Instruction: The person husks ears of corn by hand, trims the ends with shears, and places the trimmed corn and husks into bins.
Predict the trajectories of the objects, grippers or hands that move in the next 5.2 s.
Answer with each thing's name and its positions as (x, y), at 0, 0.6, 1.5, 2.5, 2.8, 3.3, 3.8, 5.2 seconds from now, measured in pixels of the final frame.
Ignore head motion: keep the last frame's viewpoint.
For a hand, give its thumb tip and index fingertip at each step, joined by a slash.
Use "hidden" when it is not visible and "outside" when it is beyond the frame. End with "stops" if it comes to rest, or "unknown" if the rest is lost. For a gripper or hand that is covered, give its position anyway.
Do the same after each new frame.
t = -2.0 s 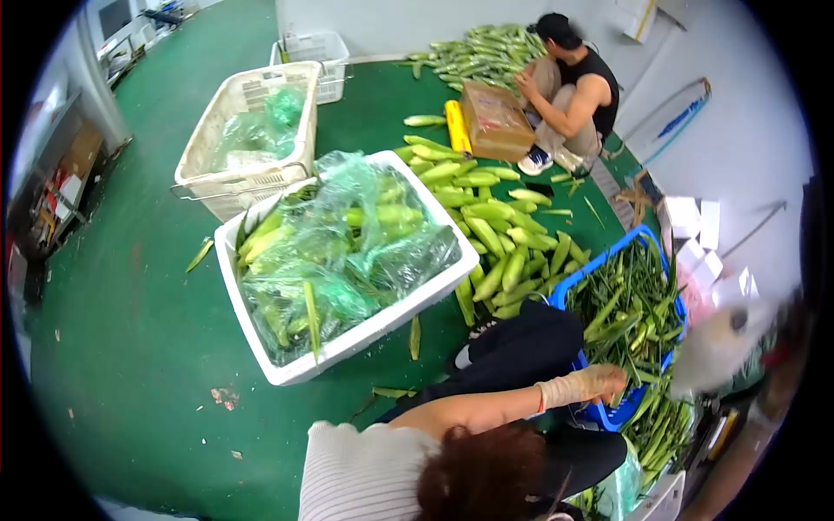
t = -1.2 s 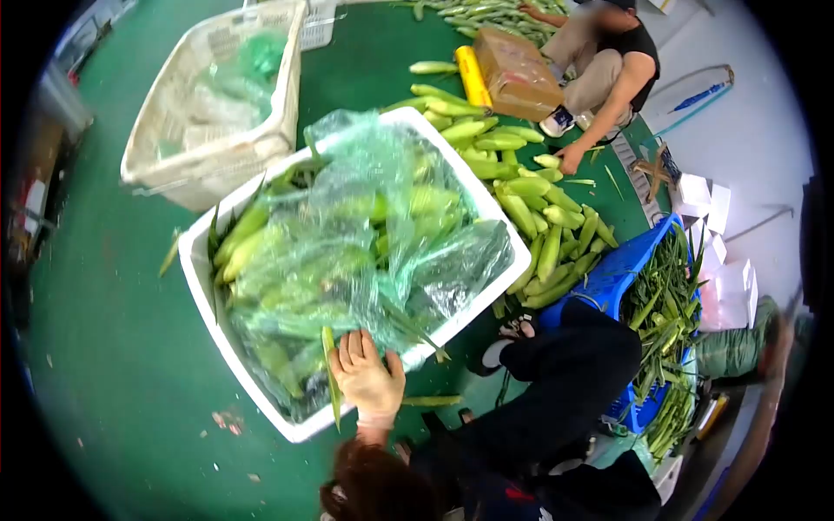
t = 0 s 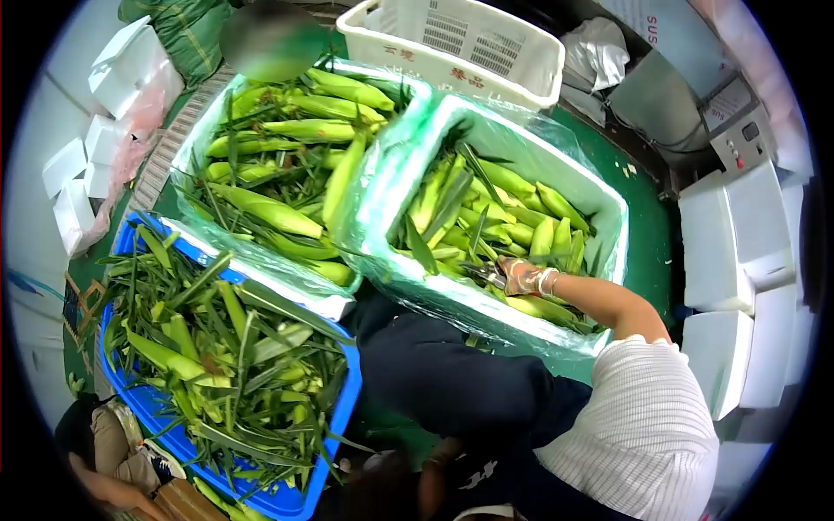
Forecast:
red-handled pruning shears: (487, 274) (563, 190) (259, 452) (238, 452) (232, 422) (247, 464) (244, 462) (180, 377)
green ear of corn: (537, 307) (542, 245) (176, 465) (220, 457) (223, 494) (230, 472) (258, 518) outside
left hand: (448, 440)/(441, 444) (397, 440)/(393, 433) (172, 512)/(168, 492) (170, 491)/(172, 482) outside/(181, 513) (220, 469)/(203, 449) (264, 514)/(254, 491) outside
right hand: (500, 283)/(503, 268) (552, 196)/(552, 175) (270, 480)/(247, 426) (254, 479)/(227, 446) (258, 454)/(218, 413) (266, 491)/(245, 467) (271, 484)/(273, 471) (186, 394)/(181, 371)

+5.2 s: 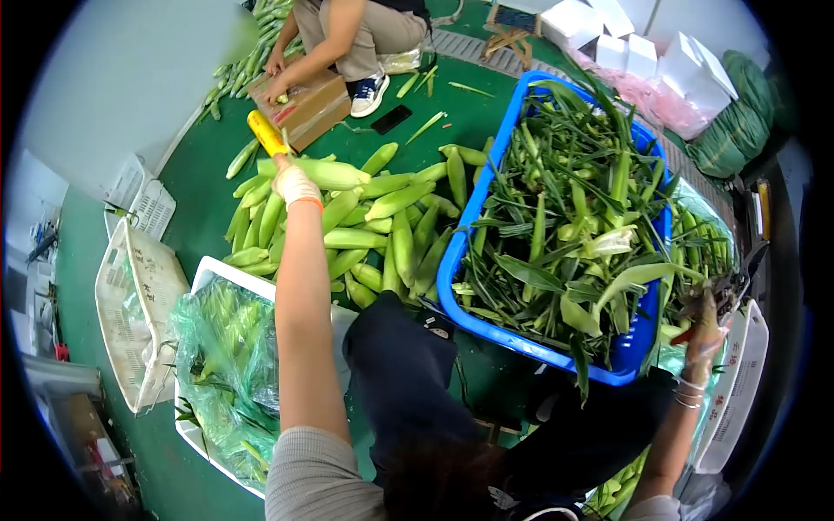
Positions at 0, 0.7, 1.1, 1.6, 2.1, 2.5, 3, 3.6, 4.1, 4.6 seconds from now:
red-handled pruning shears: (719, 297) (675, 477) (617, 482) (652, 459) (628, 335) (618, 283) (619, 308) (636, 285) (627, 250) (725, 343)
green ear of corn: hidden hidden hidden (661, 445) (657, 275) (561, 252) (574, 256) (556, 267) (567, 262) hidden
left hand: (280, 149)/(295, 163) (406, 148)/(420, 153) (606, 257)/(590, 256) (605, 269)/(595, 266) (662, 268)/(662, 268) (587, 259)/(579, 227) (603, 249)/(586, 242) (587, 247)/(570, 250) (574, 237)/(568, 221) (316, 163)/(331, 161)
right hand: (702, 288)/(705, 282) (671, 471)/(673, 473) (611, 481)/(608, 486) (647, 455)/(657, 458) (635, 333)/(655, 306) (607, 306)/(634, 280) (609, 324)/(610, 306) (620, 301)/(619, 290) (614, 262)/(625, 260) (713, 337)/(709, 343)

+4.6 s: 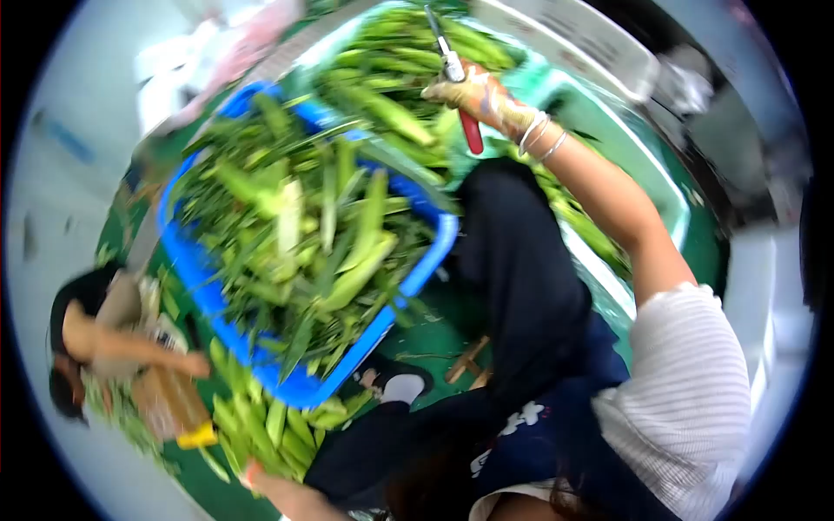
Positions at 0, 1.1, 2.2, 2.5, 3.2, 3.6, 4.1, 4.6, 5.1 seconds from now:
red-handled pruning shears: (453, 73) (359, 100) (291, 237) (304, 321) (300, 295) (325, 301) (327, 279) (338, 298) (336, 297)
green ear of corn: hidden (292, 75) (234, 284) (241, 313) (242, 302) (227, 331) (266, 353) (237, 359) (280, 363)
left hand: (207, 431)/(207, 418) (321, 196)/(248, 154) (230, 310)/(198, 272) (170, 311)/(191, 287) (245, 292)/(236, 271) (245, 331)/(212, 327) (287, 368)/(263, 337) (253, 359)/(235, 336) (297, 375)/(275, 350)
right hand: (429, 99)/(448, 96) (320, 157)/(346, 74) (293, 271)/(282, 234) (316, 326)/(295, 300) (286, 325)/(277, 317) (333, 334)/(323, 282) (340, 314)/(309, 274) (341, 333)/(325, 293) (338, 322)/(339, 301)

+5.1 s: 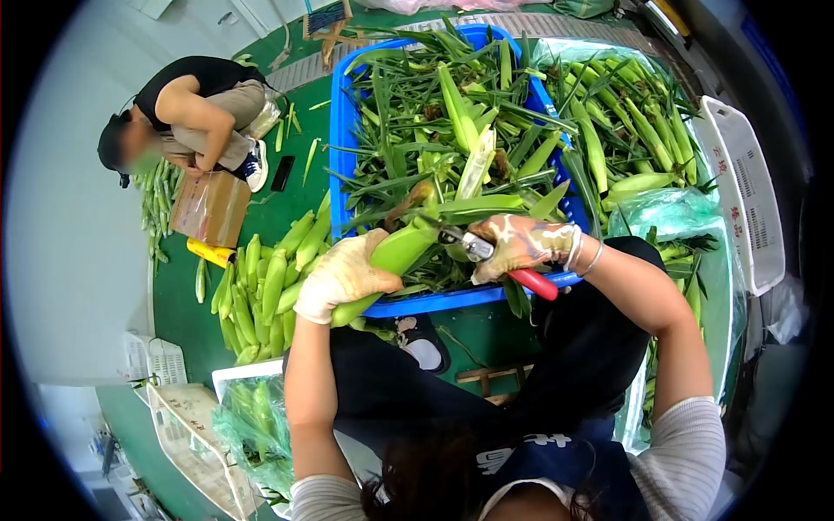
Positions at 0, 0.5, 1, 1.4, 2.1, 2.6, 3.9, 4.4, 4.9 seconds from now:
red-handled pruning shears: (489, 253) (474, 235) (460, 143) (406, 255) (687, 220) (678, 364) (455, 252) (482, 223) (459, 205)
green ear of corn: (388, 264) (268, 234) (249, 248) (251, 227) hidden hidden hidden hidden hidden
green ear of corn: hidden hidden hidden hidden (737, 386) (643, 392) (329, 173) (325, 171) (388, 178)
left hand: (397, 285)/(392, 250) (289, 258)/(272, 234) (250, 253)/(240, 252) (269, 269)/(268, 265) (468, 183)/(464, 150) (490, 236)/(482, 209) (294, 158)/(309, 156) (290, 155)/(309, 151) (352, 148)/(374, 147)
right hand: (476, 273)/(485, 257) (465, 266)/(483, 229) (451, 170)/(463, 135) (416, 266)/(409, 236) (682, 254)/(664, 230) (673, 370)/(680, 376) (431, 275)/(460, 234) (452, 235)/(462, 228) (456, 231)/(461, 218)

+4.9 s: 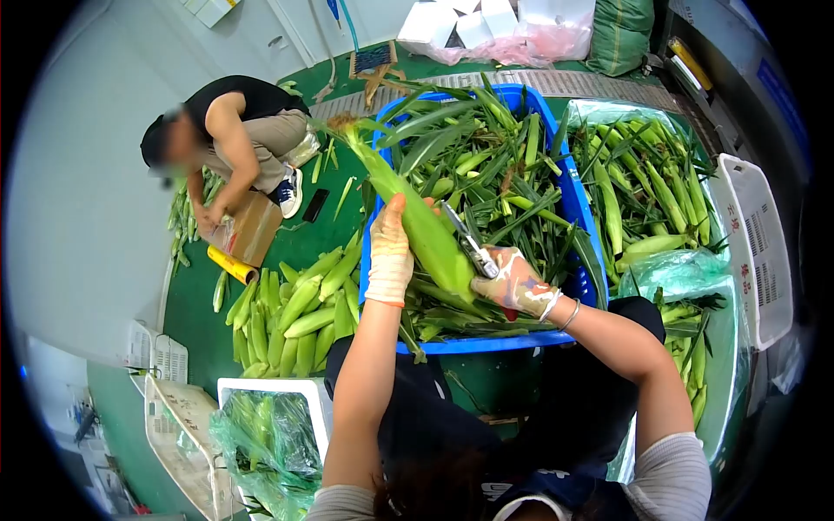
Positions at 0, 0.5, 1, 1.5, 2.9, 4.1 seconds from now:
red-handled pruning shears: (481, 259) (502, 241) (515, 249) (500, 275) (668, 386) (561, 222)
green ear of corn: (424, 231) (431, 254) (406, 253) (437, 221) hidden hidden
green ear of corn: hidden hidden hidden hidden (674, 410) (452, 196)
left hand: (392, 197)/(411, 198) (395, 215)/(404, 215) (395, 211)/(392, 206) (448, 262)/(429, 230) (313, 262)/(306, 256) (391, 177)/(406, 179)
right hand: (476, 282)/(482, 271) (484, 266)/(489, 262) (495, 264)/(516, 242) (481, 299)/(498, 265) (663, 388)/(665, 390) (536, 244)/(558, 220)

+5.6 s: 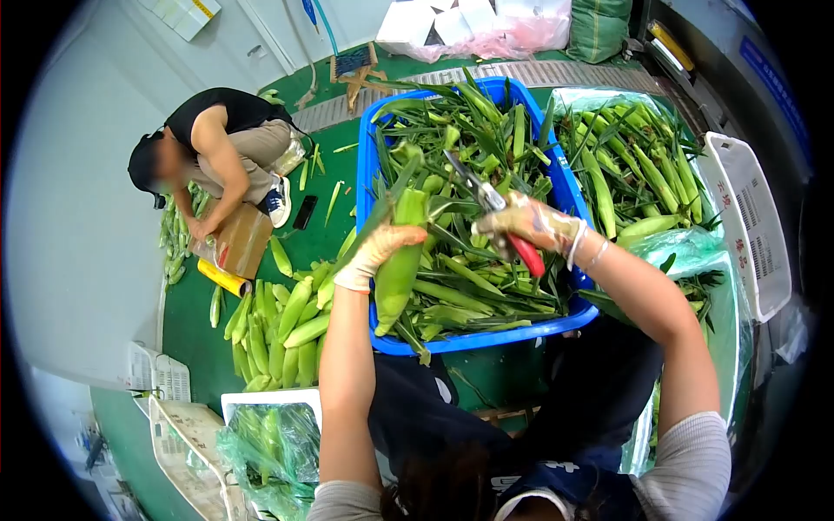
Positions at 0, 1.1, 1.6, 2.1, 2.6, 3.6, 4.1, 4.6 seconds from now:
red-handled pruning shears: (495, 206) (342, 219) (602, 206) (729, 288) (694, 314) (492, 150) (452, 279) (501, 251)
green ear of corn: (400, 260) (338, 285) hidden hidden hidden hidden hidden hidden
green ear of corn: hidden hidden hidden (706, 320) (670, 310) (408, 252) (374, 229) (386, 237)
left hand: (426, 229)/(425, 221) (283, 251)/(295, 249) (261, 336)/(250, 344) (302, 223)/(307, 218) (407, 224)/(404, 219) (365, 196)/(373, 198) (297, 220)/(315, 218) (322, 191)/(348, 191)
right hand: (476, 233)/(492, 237) (349, 228)/(347, 214) (583, 232)/(605, 202) (724, 305)/(732, 295) (685, 311)/(689, 321) (487, 178)/(503, 160) (427, 291)/(452, 265) (475, 267)/(491, 251)

